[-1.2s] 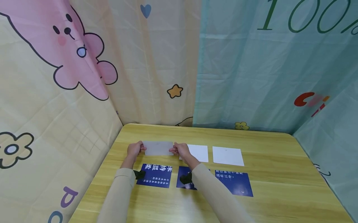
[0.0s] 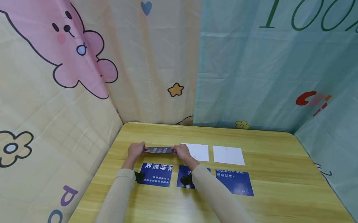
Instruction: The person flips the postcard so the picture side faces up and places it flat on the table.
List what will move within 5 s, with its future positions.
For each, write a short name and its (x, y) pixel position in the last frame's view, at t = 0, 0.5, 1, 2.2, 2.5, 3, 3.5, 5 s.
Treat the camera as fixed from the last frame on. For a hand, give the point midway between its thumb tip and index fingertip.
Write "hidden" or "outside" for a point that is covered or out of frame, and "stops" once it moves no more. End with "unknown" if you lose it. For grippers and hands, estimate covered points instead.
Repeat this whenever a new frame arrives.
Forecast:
left hand: (143, 147) (145, 145) (147, 148) (147, 149) (147, 149) (146, 148) (162, 143) (177, 148)
right hand: (171, 149) (171, 147) (172, 150) (173, 150) (173, 150) (172, 152) (185, 147) (208, 150)

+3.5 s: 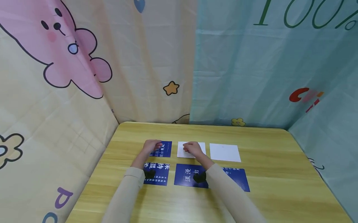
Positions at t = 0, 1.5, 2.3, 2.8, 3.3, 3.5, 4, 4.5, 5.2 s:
left hand: (159, 142) (174, 147) (176, 147) (176, 146) (175, 144) (174, 143) (174, 144) (175, 145) (176, 148)
right hand: (182, 146) (205, 148) (205, 143) (204, 147) (203, 147) (203, 146) (205, 146) (206, 147) (205, 151)

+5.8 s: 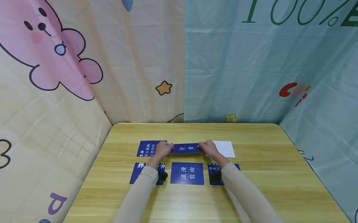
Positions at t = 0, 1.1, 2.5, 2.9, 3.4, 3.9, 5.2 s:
left hand: (171, 148) (170, 149) (170, 149) (175, 149) (198, 142) (202, 144) (208, 148)
right hand: (198, 147) (198, 149) (197, 150) (197, 149) (213, 144) (234, 144) (236, 148)

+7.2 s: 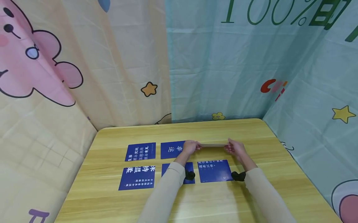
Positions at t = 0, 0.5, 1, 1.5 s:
right hand: (226, 142) (224, 147) stops

